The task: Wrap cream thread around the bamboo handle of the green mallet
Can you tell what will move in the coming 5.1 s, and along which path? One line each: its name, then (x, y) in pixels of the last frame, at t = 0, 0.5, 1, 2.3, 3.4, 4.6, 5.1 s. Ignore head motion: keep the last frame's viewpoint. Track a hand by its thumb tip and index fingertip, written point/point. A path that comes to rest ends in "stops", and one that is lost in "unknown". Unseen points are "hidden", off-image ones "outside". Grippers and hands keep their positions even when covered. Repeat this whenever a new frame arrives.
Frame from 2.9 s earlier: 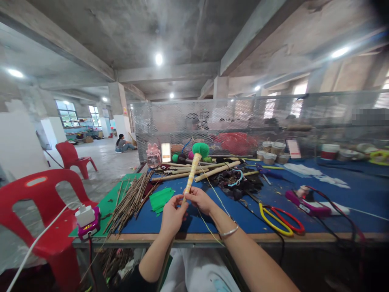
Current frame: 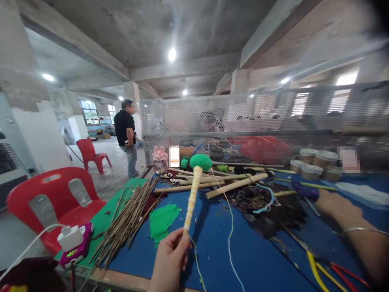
cream thread: (230, 239) (230, 232) outside outside (239, 287) (231, 240) outside
blue hot glue gun: hidden hidden (280, 197) (220, 240) (304, 182) (303, 195) (321, 211)
left hand: (189, 234)/(191, 233) (189, 232)/(189, 230) (189, 238)/(192, 234) (190, 240)/(192, 233) (192, 241)/(191, 234) (189, 238)/(188, 231) (196, 242)/(195, 233)

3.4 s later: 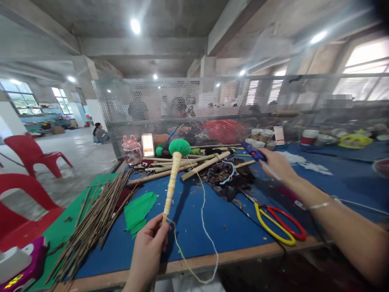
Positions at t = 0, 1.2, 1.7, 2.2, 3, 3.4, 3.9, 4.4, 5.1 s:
cream thread: (211, 247) (204, 212) (210, 263) (188, 269) (195, 266) (195, 258) (198, 255) (196, 256) (200, 251)
blue hot glue gun: (255, 153) (254, 165) (265, 172) stops
left hand: (170, 222)/(169, 216) (167, 221)/(166, 214) (173, 222)/(173, 214) (169, 221)/(171, 215) (167, 221)/(167, 214) (168, 226)/(154, 203) (175, 225)/(172, 226) (170, 227)/(165, 224) (167, 228)/(167, 227)
right hand: (260, 159)/(255, 152) (265, 162)/(257, 160) (193, 207)/(197, 185) (171, 223)/(174, 222) (169, 216)/(173, 219) (167, 216)/(165, 199) (174, 213)/(167, 190) (170, 216)/(165, 191) (174, 210)/(176, 210)

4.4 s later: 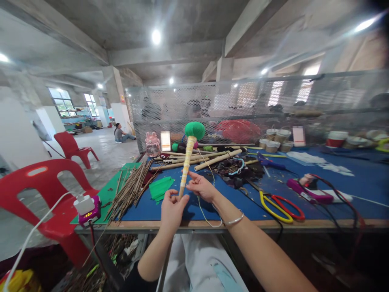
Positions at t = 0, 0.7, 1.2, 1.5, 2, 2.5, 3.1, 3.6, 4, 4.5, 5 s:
cream thread: (205, 217) (208, 213) (208, 213) (208, 213) (209, 215) (210, 214) (208, 213) (207, 212) (207, 211) (206, 209) (206, 208)
left hand: (186, 194)/(182, 195) (184, 192)/(183, 195) (189, 191)/(188, 190) (187, 193)/(184, 194) (188, 193)/(184, 195) (189, 193)/(184, 194) (185, 193)/(189, 194) (188, 193)/(190, 195) (184, 192)/(183, 192) (182, 193)/(181, 192) (184, 191)/(189, 191)
right hand: (186, 187)/(182, 173) (189, 184)/(190, 185) (189, 186)/(190, 189) (190, 187)/(192, 188) (189, 191)/(190, 192) (191, 185)/(193, 187) (189, 185)/(185, 173) (190, 184)/(185, 173) (189, 185)/(188, 182) (186, 185)/(189, 186) (188, 185)/(189, 181)

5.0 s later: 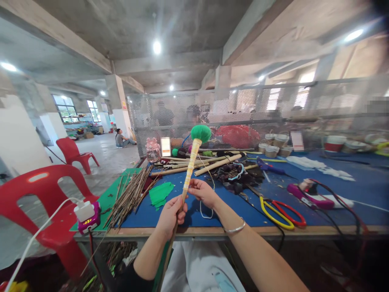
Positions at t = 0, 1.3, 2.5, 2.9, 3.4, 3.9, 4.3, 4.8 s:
cream thread: (205, 213) (204, 211) (206, 206) (206, 206) (205, 205) (204, 205) (205, 205) (212, 186)
left hand: (183, 197)/(188, 197) (191, 205)/(188, 203) (182, 200)/(183, 204) (183, 201)/(187, 203) (186, 203)/(183, 200) (185, 201)/(188, 207) (188, 202)/(186, 204) (182, 199)/(185, 204)
right hand: (187, 190)/(188, 186) (191, 194)/(189, 172) (186, 194)/(187, 196) (187, 194)/(185, 189) (189, 193)/(186, 182) (190, 190)/(185, 183) (189, 189)/(186, 184) (187, 193)/(180, 187)

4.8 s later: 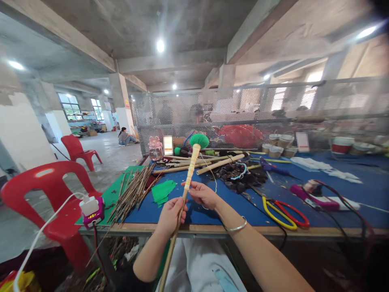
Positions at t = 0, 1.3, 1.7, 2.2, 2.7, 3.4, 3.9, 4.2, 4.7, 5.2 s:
cream thread: (215, 185) (215, 183) (214, 182) (214, 179) (213, 180) (214, 178) (210, 175) (212, 174) (208, 172) (206, 172)
left hand: (185, 197)/(188, 202) (188, 194)/(188, 196) (190, 195)/(189, 196) (192, 199)/(189, 197) (193, 203)/(188, 198) (191, 198)/(191, 201) (184, 193)/(186, 195) (187, 193)/(187, 195) (188, 193)/(189, 194) (186, 194)/(191, 196)
right hand: (189, 192)/(182, 185) (190, 187)/(187, 185) (190, 188)/(188, 182) (191, 191)/(188, 179) (191, 192)/(188, 181) (195, 186)/(191, 183) (193, 182)/(193, 186) (193, 180)/(198, 191) (191, 188)/(194, 190) (189, 188)/(193, 189)

